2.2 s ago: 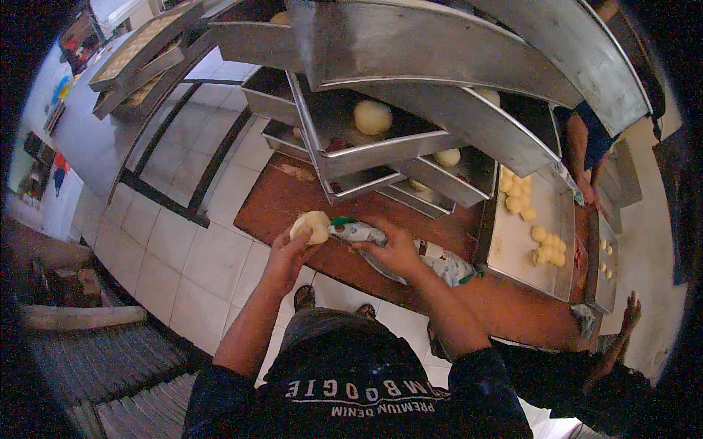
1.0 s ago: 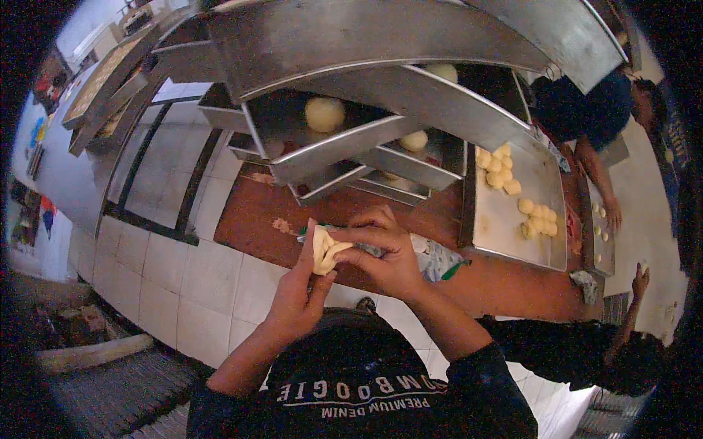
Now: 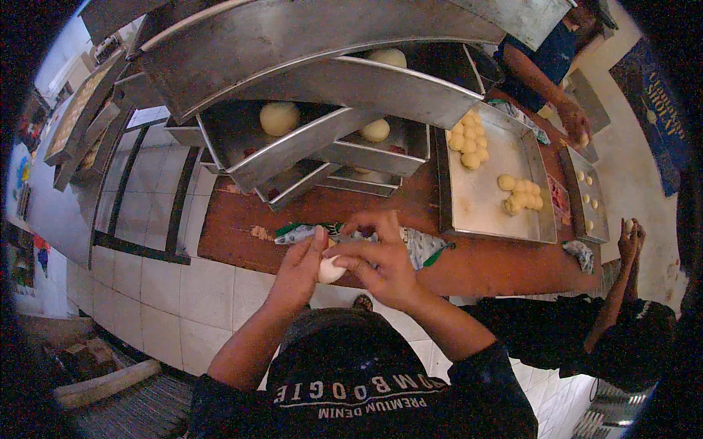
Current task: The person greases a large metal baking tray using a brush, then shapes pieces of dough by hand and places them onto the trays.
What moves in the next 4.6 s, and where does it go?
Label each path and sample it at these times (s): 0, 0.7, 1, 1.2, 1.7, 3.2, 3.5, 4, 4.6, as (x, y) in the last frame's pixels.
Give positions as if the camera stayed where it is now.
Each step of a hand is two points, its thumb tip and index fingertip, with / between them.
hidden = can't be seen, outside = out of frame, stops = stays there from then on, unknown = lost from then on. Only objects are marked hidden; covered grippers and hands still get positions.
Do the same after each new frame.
pale dough ball: (330, 268) (324, 260) (310, 281) (311, 246) (307, 251) outside outside hidden hidden
pale dough ball: (505, 182) (505, 182) (505, 182) (505, 182) (505, 182) (505, 182) (505, 182) (494, 150) (214, 282)
left hand: (322, 237)/(333, 238) (318, 232)/(335, 244) (278, 209)/(327, 203) (326, 251)/(331, 211) (335, 255)/(327, 241) (249, 235)/(233, 221) (221, 233)/(207, 226) (219, 249)/(216, 240) (219, 277)/(226, 273)
right hand: (340, 260)/(338, 245) (340, 263)/(337, 248) (324, 291)/(324, 285) (338, 245)/(333, 244) (322, 283)/(302, 251) outside (521, 118)/(526, 119) (499, 163)/(499, 151) (302, 252)/(309, 219)

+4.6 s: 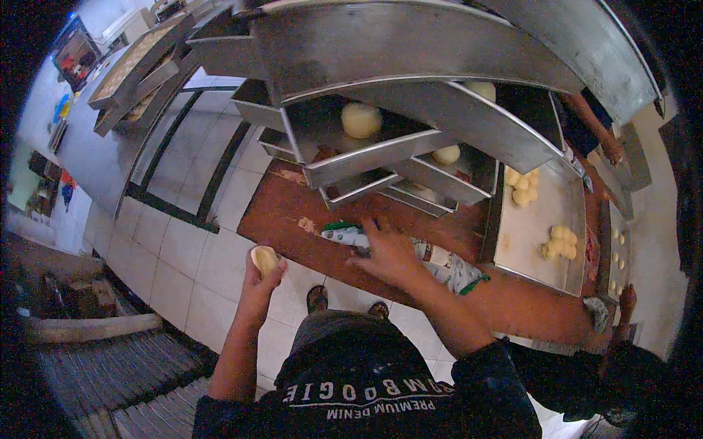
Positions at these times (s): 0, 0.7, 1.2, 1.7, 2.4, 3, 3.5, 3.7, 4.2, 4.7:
white and green filling bag: (417, 255) (431, 251) (435, 248) (431, 241) stops
pale dough ball: (264, 260) (355, 236) (342, 231) (332, 229) (379, 250) (385, 256) (392, 256) (375, 255) (384, 240) (395, 249)
left hand: (271, 256)/(276, 253) (347, 232)/(354, 224) (343, 247)/(343, 224) (325, 264)/(321, 221) (365, 222)/(376, 229) (377, 234)/(384, 238) (381, 238)/(393, 247) (360, 228)/(376, 241) (397, 258)/(391, 208) (396, 256)/(386, 237)
right hand: (355, 250)/(369, 221) (382, 238)/(381, 212) (376, 239)/(382, 221) (362, 252)/(367, 206) (387, 264)/(386, 247) (392, 250)/(391, 236) (394, 248)/(390, 235) (383, 263)/(382, 244) (402, 235)/(398, 238) (387, 281)/(379, 249)

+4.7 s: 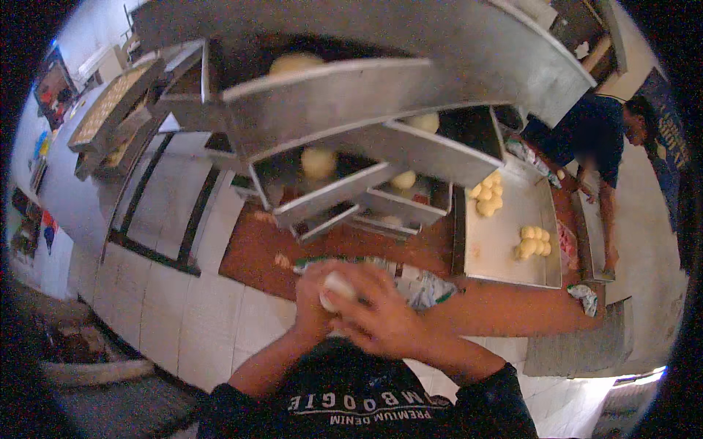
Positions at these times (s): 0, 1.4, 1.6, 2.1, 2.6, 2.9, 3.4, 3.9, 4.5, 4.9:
white and green filling bag: (393, 280) (393, 280) (393, 280) (393, 280) (393, 280) (397, 263) (391, 275) (394, 269) (387, 264) (387, 264)
pale dough ball: (337, 291) outside stops
pale dough ball: (524, 250) hidden hidden (502, 246) (332, 318) (245, 290) (314, 273) (291, 264) (274, 258) (325, 276)
left hand: (354, 292)/(342, 275) (266, 273)/(252, 268) (256, 264)/(243, 262) (215, 265)/(207, 256) (335, 328)/(334, 307) (253, 287)/(260, 286) (310, 265)/(308, 255) (293, 276)/(289, 257) (268, 293)/(261, 249) (324, 282)/(318, 251)
right hand: (344, 319)/(326, 290) outside unknown

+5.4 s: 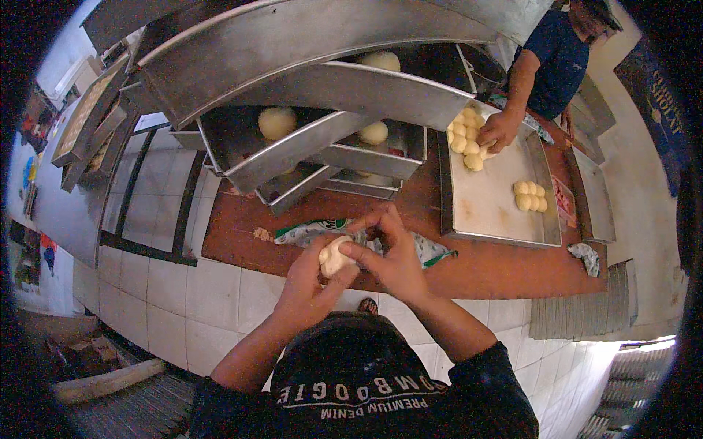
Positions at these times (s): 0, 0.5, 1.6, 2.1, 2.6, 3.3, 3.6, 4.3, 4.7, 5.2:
pale dough ball: (337, 257) (332, 264) (314, 284) (311, 241) (456, 249) outside outside hidden hidden hidden
pale dough ball: (473, 162) (473, 162) (473, 162) (473, 162) hidden hidden hidden (468, 166) (386, 264) (237, 293)
left hand: (346, 258)/(345, 243) (324, 245)/(336, 247) (246, 210)/(322, 194) (332, 246)/(317, 234) (300, 251)/(289, 238) (266, 234)/(252, 224) (259, 241)/(242, 231) (234, 241)/(224, 233) (360, 289)/(353, 256) (231, 277)/(245, 279)
right hand: (347, 248)/(347, 234) (338, 258)/(340, 243) (329, 291)/(332, 284) (340, 248)/(332, 220) (488, 294)/(434, 237) outside unknown

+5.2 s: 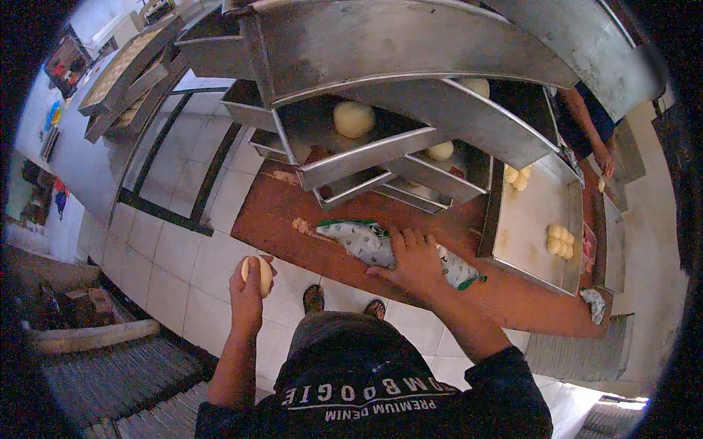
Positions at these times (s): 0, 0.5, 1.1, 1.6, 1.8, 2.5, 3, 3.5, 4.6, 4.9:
white and green filling bag: (395, 250) (400, 249) (408, 261) (410, 252) (411, 251) (421, 256) stops
pale dough ball: (257, 274) (270, 259) (340, 255) (313, 237) (318, 239) (315, 246) (345, 260) (366, 259) (340, 287) (340, 278)
left hand: (256, 258)/(269, 262) (274, 258)/(269, 246) (343, 249)/(345, 242) (317, 253)/(315, 230) (321, 259)/(318, 226) (314, 277)/(303, 228) (333, 230)/(354, 230) (359, 238)/(371, 240) (337, 229)/(370, 240) (304, 232)/(367, 208)
right hand: (373, 268)/(392, 222) (359, 256)/(380, 207) (364, 259)/(372, 227) (362, 250)/(369, 223) (366, 247)/(368, 225) (338, 274)/(336, 214) (366, 283)/(363, 271) (378, 260)/(378, 251) (354, 301)/(355, 290) (362, 280)/(362, 277)

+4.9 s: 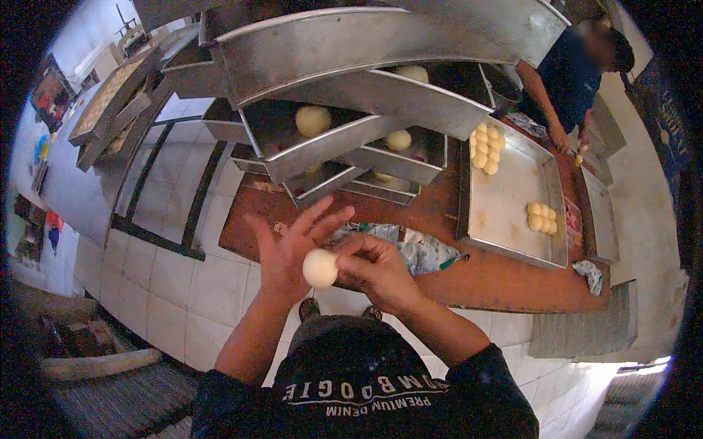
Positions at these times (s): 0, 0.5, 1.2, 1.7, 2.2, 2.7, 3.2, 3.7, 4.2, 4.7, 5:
white and green filling bag: (395, 246) (395, 246) (395, 246) (395, 246) (395, 246) (395, 246) (395, 246) (395, 246) (364, 242) stops
pale dough ball: (320, 268) (322, 253) outside outside outside outside hidden hidden hidden hidden hidden
pale dough ball: hidden hidden (550, 198) (550, 198) (550, 198) (550, 198) (551, 196) (288, 260) (246, 259) (282, 248) (280, 263)
left hand: (279, 223)/(336, 200) (347, 257)/(329, 238) (269, 228)/(259, 227) (278, 233)/(263, 225) (273, 233)/(251, 219) (246, 225)/(237, 219) (243, 236)/(241, 229) (297, 270)/(297, 258) (250, 260)/(254, 257) (293, 255)/(295, 246) (268, 252)/(283, 250)
right hand: (339, 266)/(339, 263) (347, 271)/(339, 234) unknown

